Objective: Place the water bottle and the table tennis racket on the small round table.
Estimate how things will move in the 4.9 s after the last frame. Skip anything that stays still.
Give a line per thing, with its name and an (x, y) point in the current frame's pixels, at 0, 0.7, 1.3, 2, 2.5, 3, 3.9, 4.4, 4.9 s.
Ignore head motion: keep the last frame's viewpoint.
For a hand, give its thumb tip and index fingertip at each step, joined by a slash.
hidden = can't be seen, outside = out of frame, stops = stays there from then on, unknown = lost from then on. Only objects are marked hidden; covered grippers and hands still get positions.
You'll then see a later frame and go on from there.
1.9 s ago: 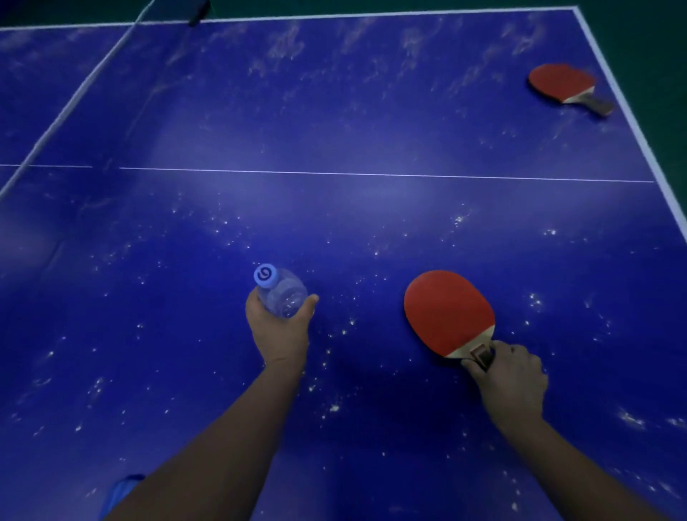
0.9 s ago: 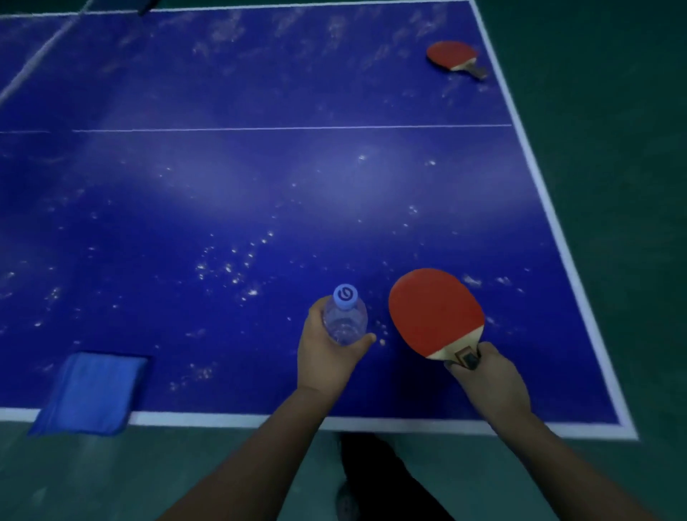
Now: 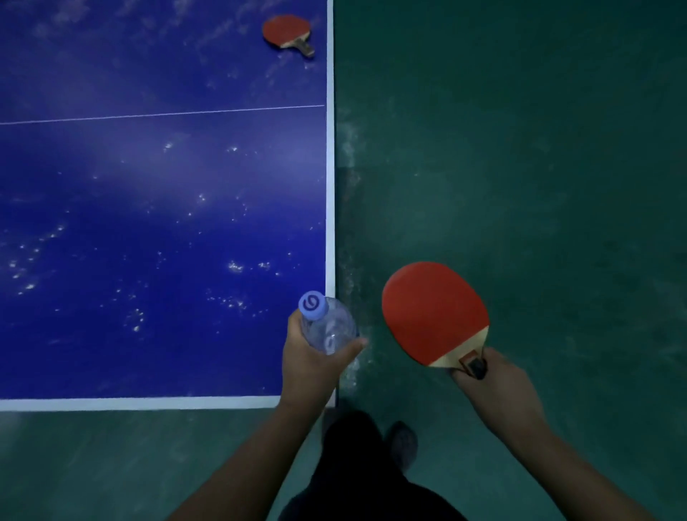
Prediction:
clear water bottle with blue cap: (326, 323) (362, 137) (328, 35) (261, 6) (259, 11) outside outside outside outside
red table tennis racket: (439, 319) (437, 142) (369, 26) (286, 16) (283, 23) outside outside outside outside
red table tennis racket: (288, 33) (288, 33) (288, 33) (288, 33) (288, 33) (323, 11) outside outside outside
left hand: (364, 345)/(325, 311) (390, 153)/(358, 137) (349, 47)/(323, 37) (281, 7)/(257, 20) (279, 11)/(256, 24) outside (666, 17)/(652, 3) outside outside
right hand: (453, 370)/(473, 376) (459, 179)/(472, 175) (390, 50)/(404, 46) (295, 36)/(308, 36) (297, 51)/(308, 40) (341, 29)/(347, 25) (676, 86)/outside outside outside

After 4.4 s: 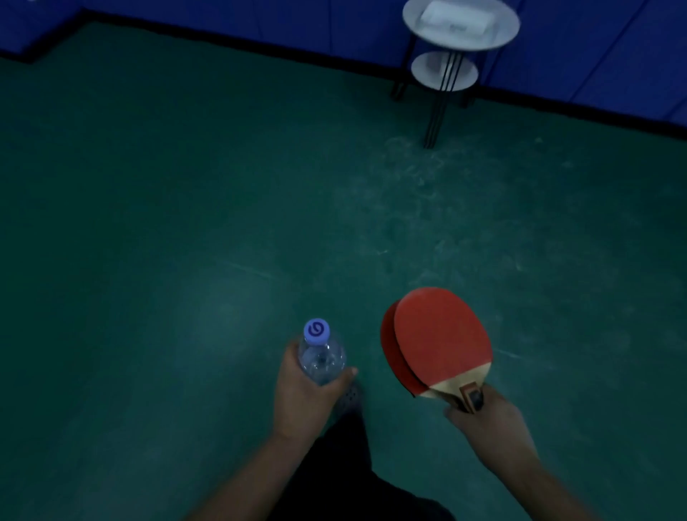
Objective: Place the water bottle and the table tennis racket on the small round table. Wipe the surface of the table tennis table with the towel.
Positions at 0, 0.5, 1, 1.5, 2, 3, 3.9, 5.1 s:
clear water bottle with blue cap: (321, 353) (398, 149) (419, 42) outside outside outside outside hidden
red table tennis racket: (444, 343) (487, 171) (485, 58) outside outside outside outside hidden
red table tennis racket: (427, 352) (471, 175) (475, 60) outside outside outside outside hidden
left hand: (356, 373)/(322, 342) (415, 170)/(392, 152) (434, 61)/(414, 47) outside outside outside outside (565, 69)/(567, 66)
right hand: (450, 413)/(465, 412) (480, 218)/(496, 216) (486, 90)/(500, 84) (468, 19)/(479, 13) outside outside outside (515, 58)/(510, 60)

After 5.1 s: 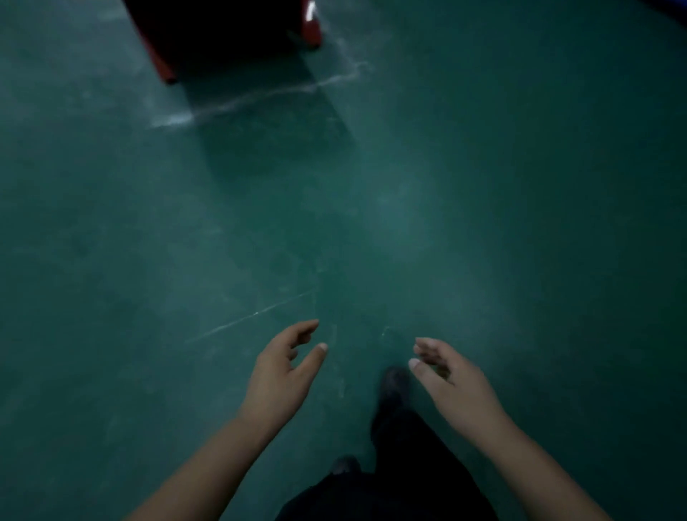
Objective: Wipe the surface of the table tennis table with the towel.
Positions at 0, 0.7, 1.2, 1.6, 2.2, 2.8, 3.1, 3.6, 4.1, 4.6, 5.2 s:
left hand: (324, 348)/(321, 325) (116, 170)/(104, 152) (23, 49)/(15, 36) outside outside outside outside outside outside outside outside
right hand: (410, 369)/(410, 348) (181, 141)/(183, 135) (86, 49)/(82, 37) outside outside outside outside outside outside outside outside

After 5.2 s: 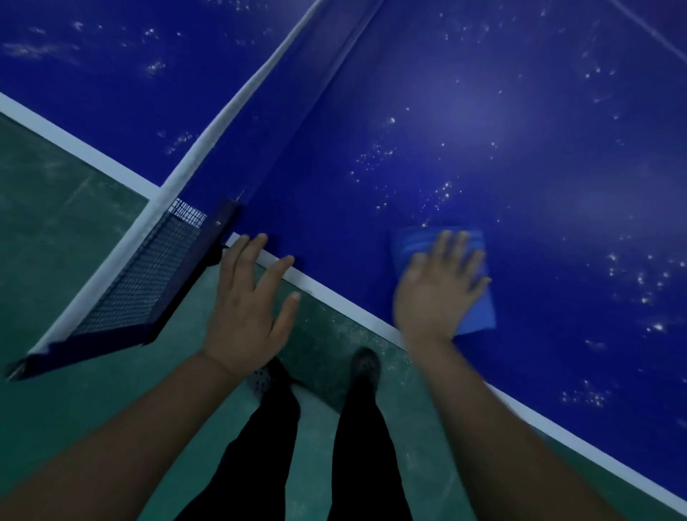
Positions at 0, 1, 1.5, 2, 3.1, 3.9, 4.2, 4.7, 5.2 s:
folded blue towel: (444, 280) (375, 225) (379, 164) (404, 102) (288, 224) (286, 244) (329, 265) (418, 288) (479, 272)
left hand: (293, 287)/(286, 256) (261, 294)/(246, 256) (249, 301)/(232, 261) (237, 305)/(219, 263) (233, 300)/(208, 259) (232, 297)/(199, 248) (229, 288)/(223, 248) (360, 249)/(357, 210) (357, 253)/(357, 210)
right hand: (425, 257)/(450, 236) (350, 224)/(351, 193) (355, 163)/(352, 134) (381, 81)/(392, 52) (251, 232)/(253, 196) (248, 264)/(238, 228) (299, 281)/(287, 250) (389, 285)/(393, 254) (453, 263)/(456, 235)

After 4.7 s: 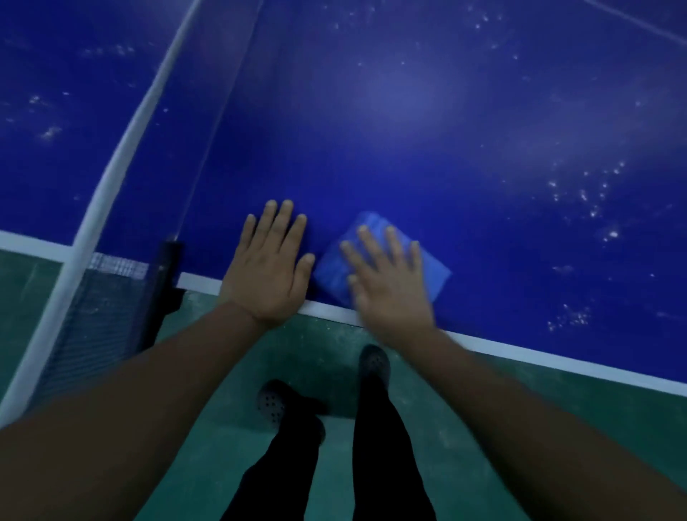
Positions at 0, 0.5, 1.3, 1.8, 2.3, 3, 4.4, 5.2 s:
folded blue towel: (382, 269) (436, 236) (369, 171) (377, 132) (368, 117) (360, 81) (399, 5) (441, 46)
left hand: (311, 249)/(299, 213) (311, 254)/(300, 213) (313, 249)/(299, 217) (309, 191)/(294, 161) (308, 192)/(294, 162) (305, 195)/(292, 166) (306, 189)/(293, 170) (303, 174)/(291, 148)
right hand: (353, 275)/(350, 244) (408, 235)/(404, 208) (342, 181)/(330, 155) (353, 140)/(341, 115) (342, 112)/(339, 84) (341, 90)/(326, 68) outside (420, 39)/(419, 21)

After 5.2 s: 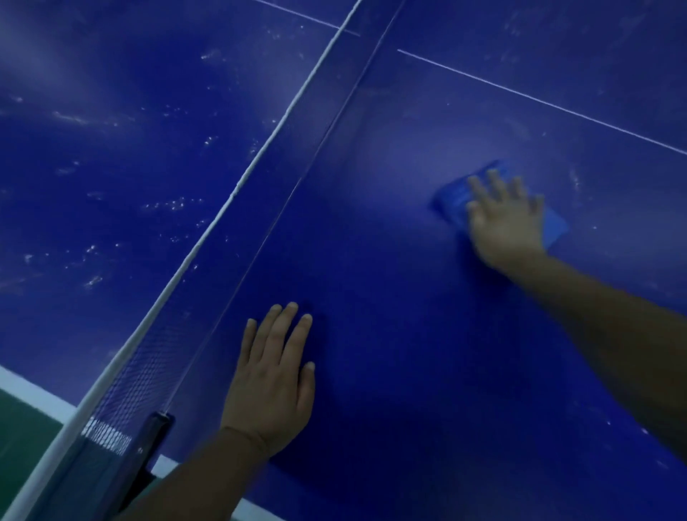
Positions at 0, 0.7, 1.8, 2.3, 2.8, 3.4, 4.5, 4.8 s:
folded blue towel: (499, 213) (534, 192) (379, 98) (495, 114) (492, 121) (490, 140) (612, 195) (594, 262)
left hand: (311, 362)/(307, 321) (362, 190)/(354, 158) (359, 194)/(351, 176) (358, 193)/(350, 173) (359, 194)/(351, 173) (359, 193)/(352, 169) (369, 189)/(368, 169) (373, 191)/(368, 165)
right hand: (474, 206)/(476, 182) (508, 174)/(521, 155) (347, 95)/(348, 79) (476, 96)/(491, 80) (472, 100)/(487, 86) (466, 137)/(468, 120) (587, 194)/(580, 171) (562, 268)/(553, 239)

